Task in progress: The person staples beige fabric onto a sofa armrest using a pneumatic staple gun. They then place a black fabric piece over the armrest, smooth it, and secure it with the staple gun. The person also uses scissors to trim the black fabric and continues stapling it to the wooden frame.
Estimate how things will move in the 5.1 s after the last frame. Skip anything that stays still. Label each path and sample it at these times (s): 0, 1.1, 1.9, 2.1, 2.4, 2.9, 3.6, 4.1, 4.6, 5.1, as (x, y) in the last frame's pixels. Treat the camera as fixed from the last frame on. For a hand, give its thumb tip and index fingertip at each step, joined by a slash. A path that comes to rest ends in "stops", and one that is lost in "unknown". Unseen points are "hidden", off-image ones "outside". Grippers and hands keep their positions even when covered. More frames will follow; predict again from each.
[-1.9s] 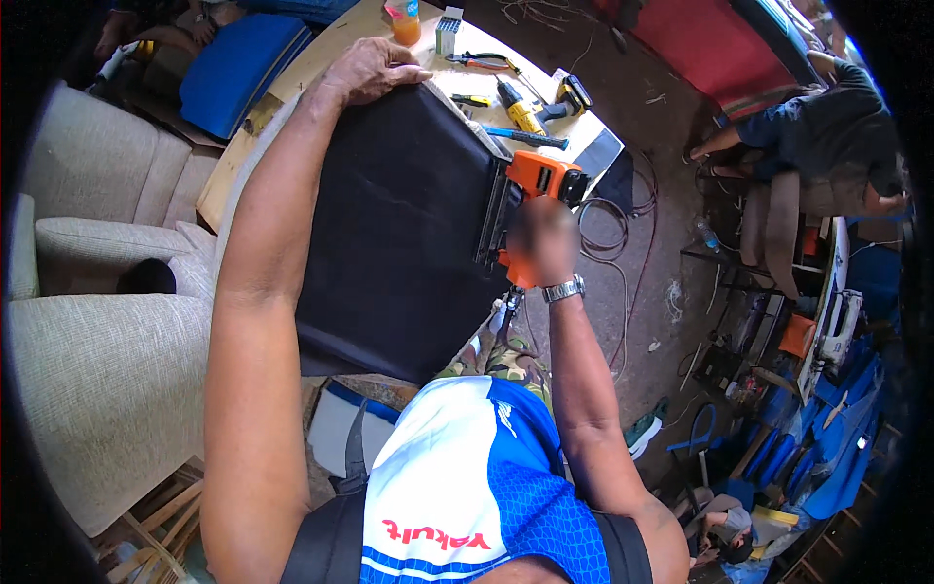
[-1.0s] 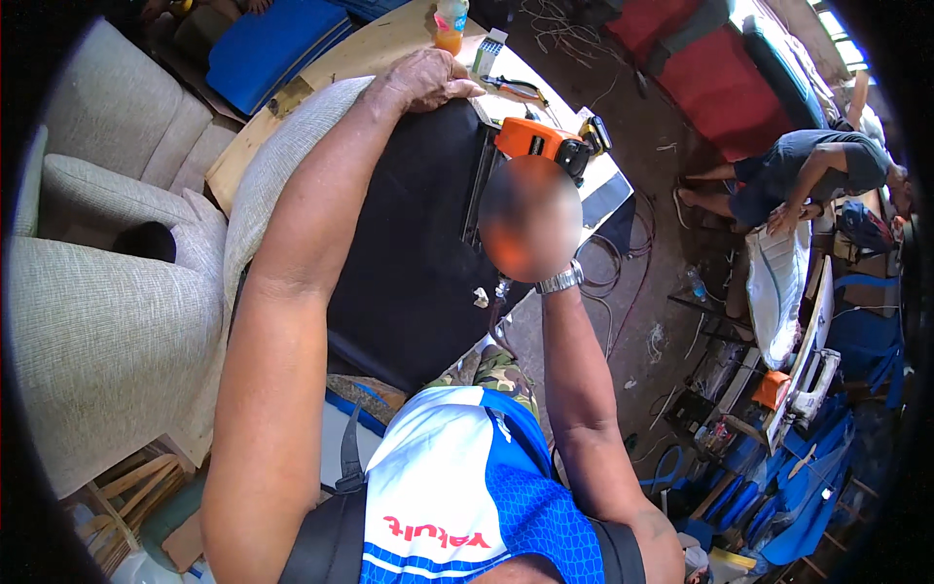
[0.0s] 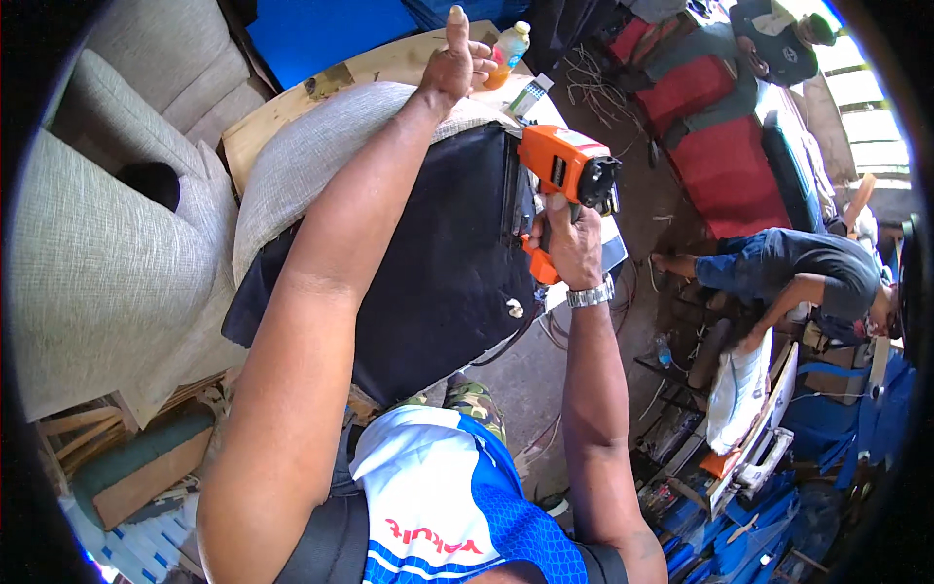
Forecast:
orange pneumatic staple gun: (556, 175) (570, 268) stops
black fabric piece: (430, 266) (430, 266) (430, 266) (430, 266) (430, 266) (419, 280) (412, 268) (401, 265) (412, 271) (416, 263)
left hand: (454, 16)/(486, 51) (448, 396)/(447, 400) (237, 288)/(217, 272) (192, 310)/(189, 292) (238, 392)/(243, 372) (381, 411)/(375, 407) (289, 306)/(262, 318) (265, 294)/(271, 292) (262, 311)/(242, 318) (269, 271)/(273, 274)
right hand: (553, 191)/(542, 210) (568, 307)/(572, 286) (661, 274)/(665, 268) (651, 264)/(650, 259) (541, 116)/(538, 111) (249, 272)/(236, 250) (232, 260)/(256, 237) (239, 258)/(202, 261) (258, 268)/(256, 254) (247, 235)/(228, 229)

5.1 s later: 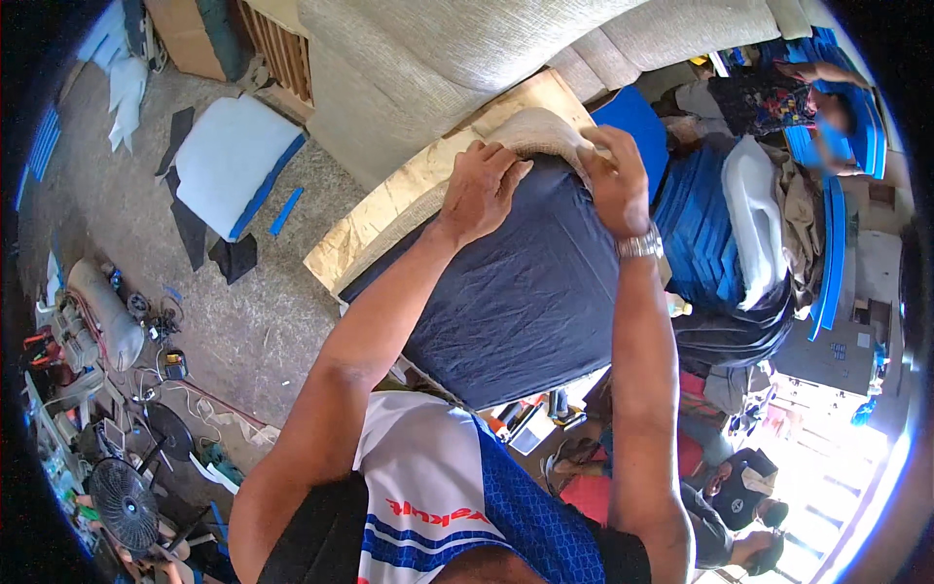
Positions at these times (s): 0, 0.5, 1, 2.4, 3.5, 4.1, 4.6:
orange pneumatic staple gun: (505, 419) (505, 419) (505, 419) (557, 441) (558, 242) (540, 229) (591, 279)
black fabric piece: (514, 292) (509, 290) (504, 296) (531, 298) (488, 292) (477, 290) (481, 284)
left hand: (525, 167)/(516, 168) (522, 168)/(519, 154) (532, 171)/(532, 160) (519, 149)/(508, 148) (537, 156)/(547, 144) (493, 123)/(513, 136) (387, 271)/(371, 257)
right hand: (573, 152)/(579, 132) (550, 163)/(555, 156) (552, 162)/(559, 156) (527, 442)/(531, 441) (526, 273)/(554, 255) (525, 264)/(555, 234) (553, 296)/(561, 299)

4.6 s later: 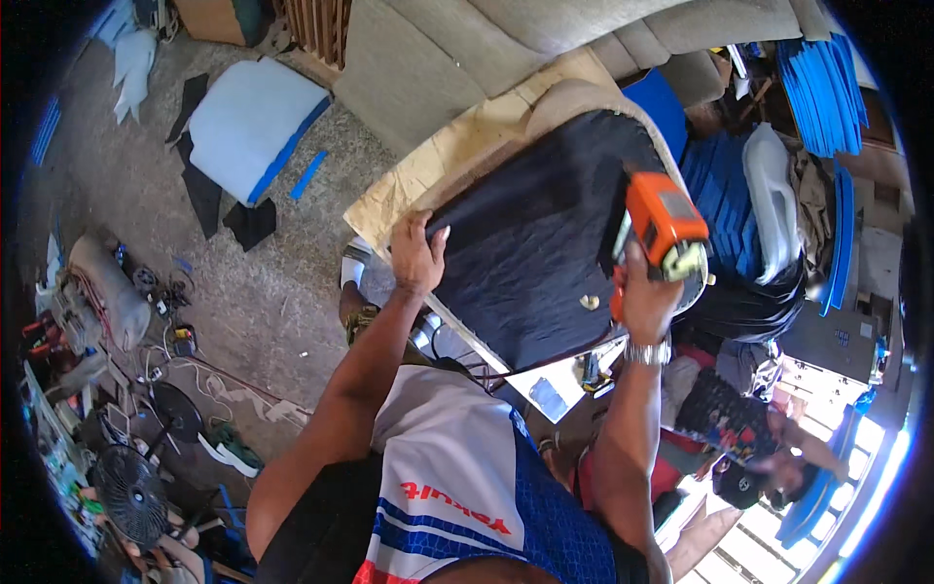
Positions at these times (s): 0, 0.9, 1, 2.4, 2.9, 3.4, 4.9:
orange pneumatic staple gun: (660, 231) (540, 386) (536, 386) (408, 303) (450, 362) (510, 415) (582, 196)
black fabric piece: (537, 241) (548, 245) (549, 248) (536, 254) (575, 242) (586, 244) (619, 255)
left hand: (442, 226)/(425, 210) (401, 252)/(390, 242) (403, 252)/(392, 241) (377, 241)/(374, 226) (492, 219)/(485, 184) (542, 164)/(519, 153) (524, 181)/(517, 176)
right hand: (624, 246)/(629, 250) (526, 412)/(534, 403) (521, 412)/(530, 403) (401, 330)/(424, 303) (434, 388)/(450, 371) (489, 435)/(499, 428) (541, 218)/(558, 222)

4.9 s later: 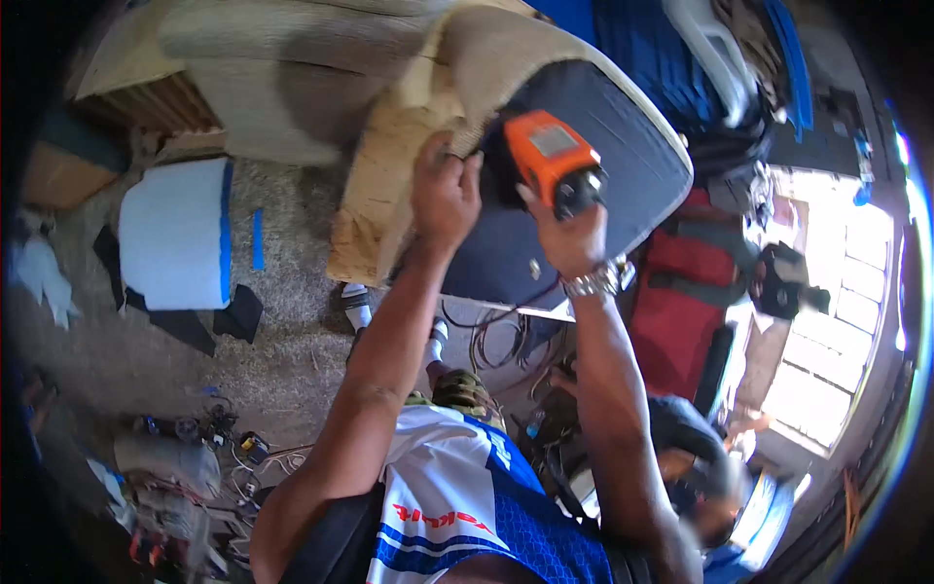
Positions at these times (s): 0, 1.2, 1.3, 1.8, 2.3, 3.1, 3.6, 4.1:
orange pneumatic staple gun: (553, 162) (506, 236) (496, 243) (434, 219) (444, 210) (479, 239) (456, 264) (426, 291)
black fabric piece: (598, 175) (557, 171) (556, 177) (550, 178) (554, 166) (552, 178) (546, 184) (542, 199)
left hand: (476, 157)/(466, 155) (419, 228)/(410, 228) (416, 230)/(410, 228) (405, 222)/(394, 214) (390, 249)/(382, 244) (405, 248)/(380, 230) (406, 249)/(381, 229) (328, 316)/(325, 310)
right hand: (519, 196)/(534, 186) (484, 274)/(498, 258) (476, 276)/(490, 262) (440, 258)/(455, 214) (442, 248)/(462, 208) (456, 278)/(475, 261) (458, 298)/(458, 272) (433, 324)/(440, 288)

